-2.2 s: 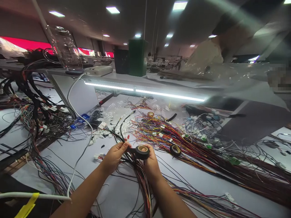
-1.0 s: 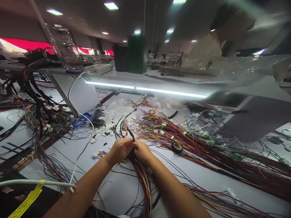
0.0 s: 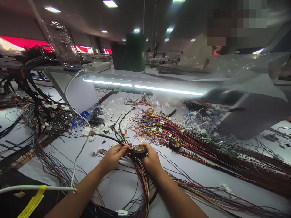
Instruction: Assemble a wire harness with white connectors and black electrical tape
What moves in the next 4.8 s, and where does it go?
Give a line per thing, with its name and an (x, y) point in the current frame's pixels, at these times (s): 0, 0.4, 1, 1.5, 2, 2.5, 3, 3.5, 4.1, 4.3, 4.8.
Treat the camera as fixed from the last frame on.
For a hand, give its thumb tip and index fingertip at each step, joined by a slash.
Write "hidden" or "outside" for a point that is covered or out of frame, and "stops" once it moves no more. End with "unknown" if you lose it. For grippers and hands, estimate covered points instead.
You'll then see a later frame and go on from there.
black electrical tape roll: (140, 151) (135, 155) (126, 161) (131, 152) (130, 160) (144, 155) hidden hidden (162, 149) stops
multicolored wire harness with white connectors: (140, 170) (141, 171) (143, 181) (144, 173) (143, 171) (144, 173) (143, 173) (143, 172) (142, 172) (143, 171) (145, 169)
left hand: (127, 147)/(130, 149) (135, 157)/(138, 160) (131, 147)/(131, 151) (133, 167)/(141, 169) (140, 146)/(137, 150) (137, 149)/(137, 151) (139, 154)/(139, 153) (137, 146)/(138, 142) (130, 162)/(132, 167) (132, 159)/(134, 156) (139, 148)/(138, 142)
right hand: (143, 154)/(139, 147) (128, 150)/(129, 148) (132, 162)/(126, 159) (134, 144)/(132, 145) (143, 155)/(139, 153) (141, 163)/(144, 155) (140, 153)/(141, 155) (155, 157)/(149, 147) (132, 145)/(134, 151) (141, 143)/(138, 146) (146, 144)/(145, 145)

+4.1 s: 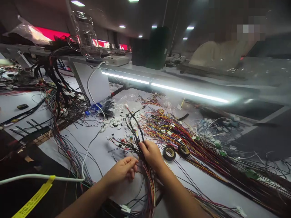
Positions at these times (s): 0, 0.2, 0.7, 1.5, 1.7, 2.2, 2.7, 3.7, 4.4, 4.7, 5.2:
left hand: (137, 159)/(138, 164) (140, 157)/(142, 153) (147, 147)/(147, 141) (148, 154)/(149, 148) (149, 153)/(150, 149) (147, 150)/(147, 147) (147, 152)/(146, 151) (145, 151)/(143, 146) (145, 152)/(143, 146) (145, 149)/(143, 143) (146, 148)/(147, 145)
right hand: (141, 143)/(141, 149) (150, 142)/(147, 145) (156, 144)/(153, 145) (154, 147)/(153, 145) (154, 146)/(154, 145) (155, 147)/(154, 145) (154, 147)/(153, 145) (147, 150)/(152, 147) (148, 151)/(152, 148) (148, 151)/(153, 149) (150, 150)/(156, 148)

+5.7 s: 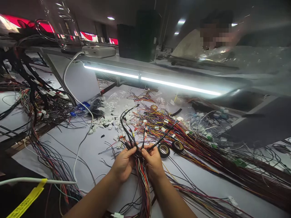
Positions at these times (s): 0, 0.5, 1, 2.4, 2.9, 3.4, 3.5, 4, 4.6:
multicolored wire harness with white connectors: (143, 170) (142, 170) (141, 171) (139, 173) (133, 158) (128, 153) (128, 153) (124, 147) (121, 148)
left hand: (138, 148)/(139, 144) (140, 149)/(142, 142) (139, 146)/(140, 142) (144, 137)/(144, 136) (126, 115)/(128, 124) (116, 113)/(117, 118) (115, 110)/(115, 115) (101, 107)/(103, 113) (98, 110)/(101, 116)
right hand: (143, 150)/(149, 148) (143, 148)/(148, 143) (141, 140)/(144, 135) (151, 124)/(142, 131) (128, 171)/(131, 176) (136, 171)/(128, 174) (132, 174)/(130, 174) (136, 160)/(133, 162) (132, 172)/(129, 172)

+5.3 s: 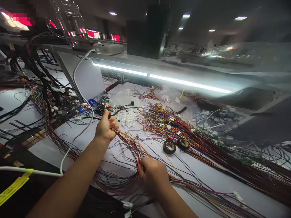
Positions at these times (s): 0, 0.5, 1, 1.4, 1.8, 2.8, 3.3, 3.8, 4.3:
multicolored wire harness with white connectors: (130, 144) (125, 147) (125, 147) (126, 146) (127, 146) (127, 148) (125, 145) (127, 147) (120, 143)
left hand: (106, 109)/(109, 114) (99, 118)/(102, 121) (99, 118)/(102, 122) (100, 119)/(103, 122) (101, 119)/(104, 123) (100, 117)/(104, 121) (104, 113)/(108, 117) (110, 112)/(114, 117) (110, 111)/(111, 115)
right hand: (141, 164)/(143, 170) (128, 181)/(126, 187) (140, 171)/(133, 172) (138, 166)/(135, 165) (136, 168)/(135, 164) (137, 163)/(137, 167) (136, 170)/(139, 180) (127, 148)/(130, 135) (126, 153)/(126, 162)

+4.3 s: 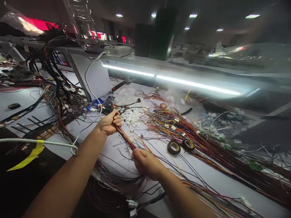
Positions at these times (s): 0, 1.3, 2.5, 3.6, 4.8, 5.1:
multicolored wire harness with white connectors: (127, 140) (154, 161) (158, 164) (159, 166) (156, 156) (157, 156)
left hand: (118, 110)/(119, 114) (136, 152)/(137, 142) (143, 147)/(142, 150) (141, 150)/(140, 151) (143, 147)/(139, 150) (143, 149)/(141, 149)
right hand: (133, 151)/(132, 159) (139, 144)/(139, 147) (144, 145)/(143, 148) (141, 147)/(139, 150) (182, 152)/(174, 147) (180, 154)/(174, 149)

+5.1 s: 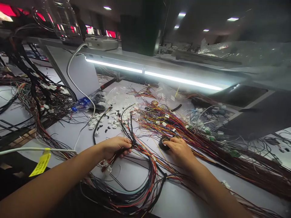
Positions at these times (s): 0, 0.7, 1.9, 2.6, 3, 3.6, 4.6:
black electrical tape roll: (165, 144) (137, 154) (134, 168) (145, 143) (140, 156) (136, 164) (138, 165)
multicolored wire harness with white connectors: (146, 154) (144, 163) (150, 157) (147, 159) (151, 165) (149, 159) (153, 163)
left hand: (133, 148)/(131, 148) (133, 147)/(132, 150) (139, 149)/(141, 149) (138, 144)/(140, 147) (142, 144)/(134, 152) (143, 156)/(142, 159) (142, 157)/(141, 154)
right hand: (169, 150)/(164, 145) (137, 148)/(145, 151) (143, 171)/(133, 169) (140, 141)/(141, 140) (139, 150)/(134, 147) (139, 167)/(133, 162) (127, 142)/(116, 142)

